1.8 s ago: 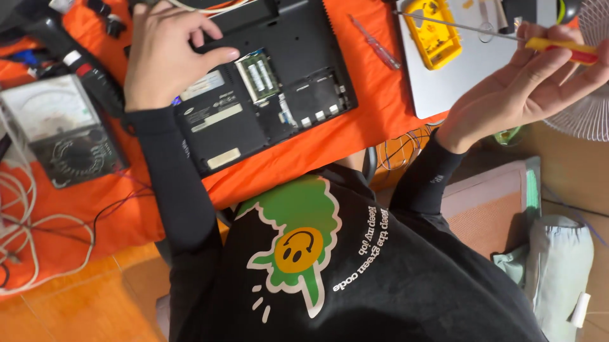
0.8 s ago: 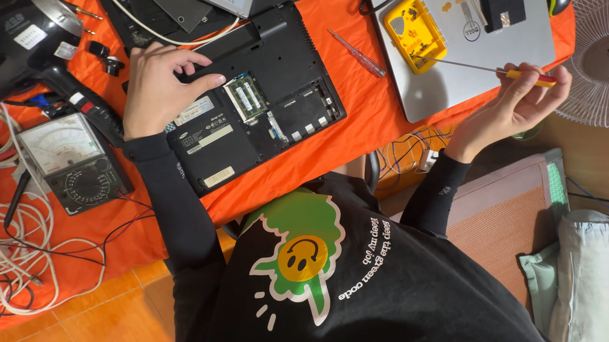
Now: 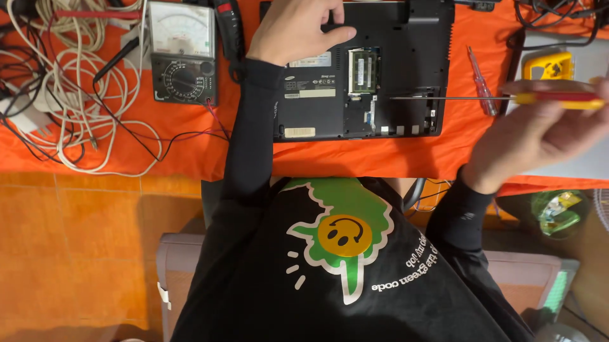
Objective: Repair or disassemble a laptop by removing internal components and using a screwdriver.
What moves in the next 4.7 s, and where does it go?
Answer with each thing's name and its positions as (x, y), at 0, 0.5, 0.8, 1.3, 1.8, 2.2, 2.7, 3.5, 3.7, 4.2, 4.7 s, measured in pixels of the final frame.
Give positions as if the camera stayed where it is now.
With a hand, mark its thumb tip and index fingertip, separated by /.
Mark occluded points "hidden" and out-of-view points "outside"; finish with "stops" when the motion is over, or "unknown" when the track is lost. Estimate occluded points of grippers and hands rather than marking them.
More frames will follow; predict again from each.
red and yellow screwdriver: (528, 98) (433, 73) (426, 72) (409, 74) (361, 64) (365, 70) (373, 77) (394, 60) (392, 60) (390, 57) (392, 67)
left hand: (348, 35)/(333, 21) (347, 34)/(325, 25) (347, 36)/(325, 27) (349, 37)/(326, 27) (346, 34)/(324, 27) (345, 27)/(313, 21) (344, 22)/(316, 15) (318, 18)/(300, 7) (319, 8)/(294, 7) (318, 8)/(293, 6) (319, 5)/(294, 3)
right hand: (560, 98)/(580, 89) (439, 72)/(466, 57) (431, 70)/(459, 54) (404, 74)/(432, 54) (358, 61)/(349, 56) (357, 88)/(343, 72) (370, 87)/(346, 71) (385, 80)/(366, 51) (382, 83)/(363, 55) (380, 75)/(363, 54) (380, 83)/(366, 62)

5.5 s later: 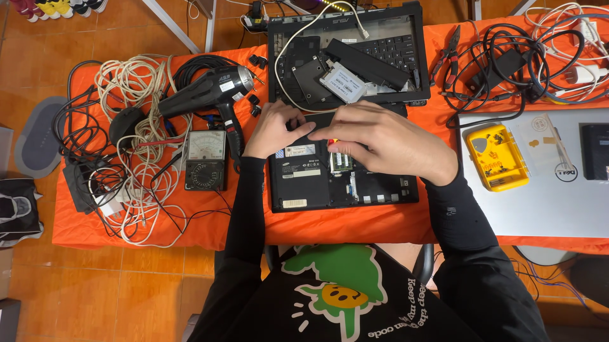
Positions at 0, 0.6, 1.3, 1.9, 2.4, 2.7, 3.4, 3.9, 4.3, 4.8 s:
right hand: (329, 154)/(317, 141) (330, 161)/(316, 147) (332, 156)/(314, 146) (336, 154)/(315, 147) (332, 164)/(317, 152) (344, 150)/(316, 145) (332, 166)/(317, 155) (341, 153)/(317, 146) (335, 160)/(317, 150) (333, 168)/(318, 154)

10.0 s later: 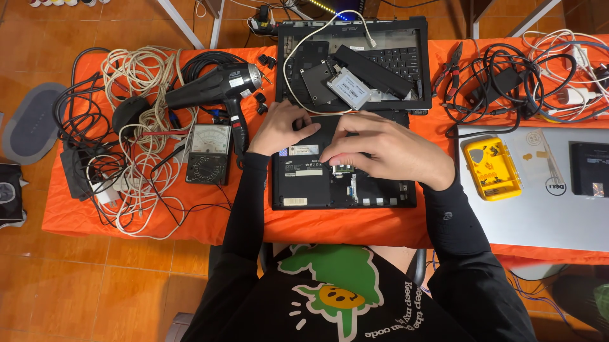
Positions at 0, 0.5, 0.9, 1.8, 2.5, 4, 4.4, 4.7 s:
red and yellow screwdriver: (340, 159) (338, 151) stops
right hand: (335, 169)/(324, 159) (336, 163)/(321, 151) (338, 159)/(322, 146) (338, 163)/(323, 149) (343, 154)/(324, 137) (338, 161)/(324, 144) stops

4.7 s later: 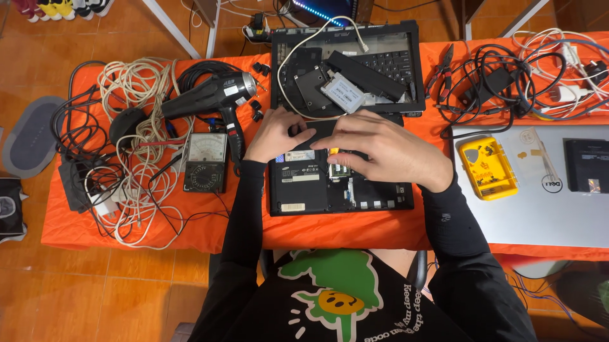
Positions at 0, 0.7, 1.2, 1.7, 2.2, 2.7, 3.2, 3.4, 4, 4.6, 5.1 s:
red and yellow screwdriver: (333, 151) (334, 154) (334, 155) (335, 154) (334, 155) (336, 153) (336, 154) (336, 155) (369, 156) (360, 164) (354, 169)
left hand: (312, 134)/(301, 135) (312, 136)/(301, 136) (312, 136)/(301, 136) (313, 136)/(301, 136) (313, 136)/(301, 137) (313, 136)/(302, 137) (314, 137)/(301, 137) (315, 138)/(302, 138) (322, 137)/(310, 138) (327, 140)/(312, 141) (328, 138)/(314, 138)
right hand: (332, 167)/(318, 148) (334, 168)/(319, 151) (334, 169)/(318, 150) (333, 169)/(317, 150) (333, 169)/(318, 151) (333, 168)/(319, 149) (334, 168)/(320, 149) (334, 168)/(320, 149) (353, 164)/(359, 147) (358, 166)/(357, 152) (345, 172)/(348, 162)

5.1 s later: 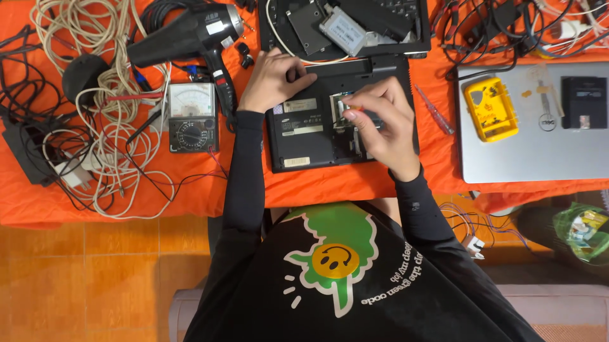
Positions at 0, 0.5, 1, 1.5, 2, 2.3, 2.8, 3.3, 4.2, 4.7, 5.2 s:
red and yellow screwdriver: (354, 108) (357, 107) (361, 106) (356, 100) (354, 105) (353, 107) (357, 107) (355, 106) (358, 99) (365, 94) (360, 97)
right hand: (343, 113)/(348, 100) (348, 113)/(353, 100) (352, 112)/(356, 97) (351, 103)/(350, 84) (347, 113)/(350, 96) (352, 109)/(351, 97) (356, 108)/(350, 93) (356, 106)/(349, 89) (357, 102)/(351, 82) (360, 98)/(361, 72) (351, 101)/(355, 83)

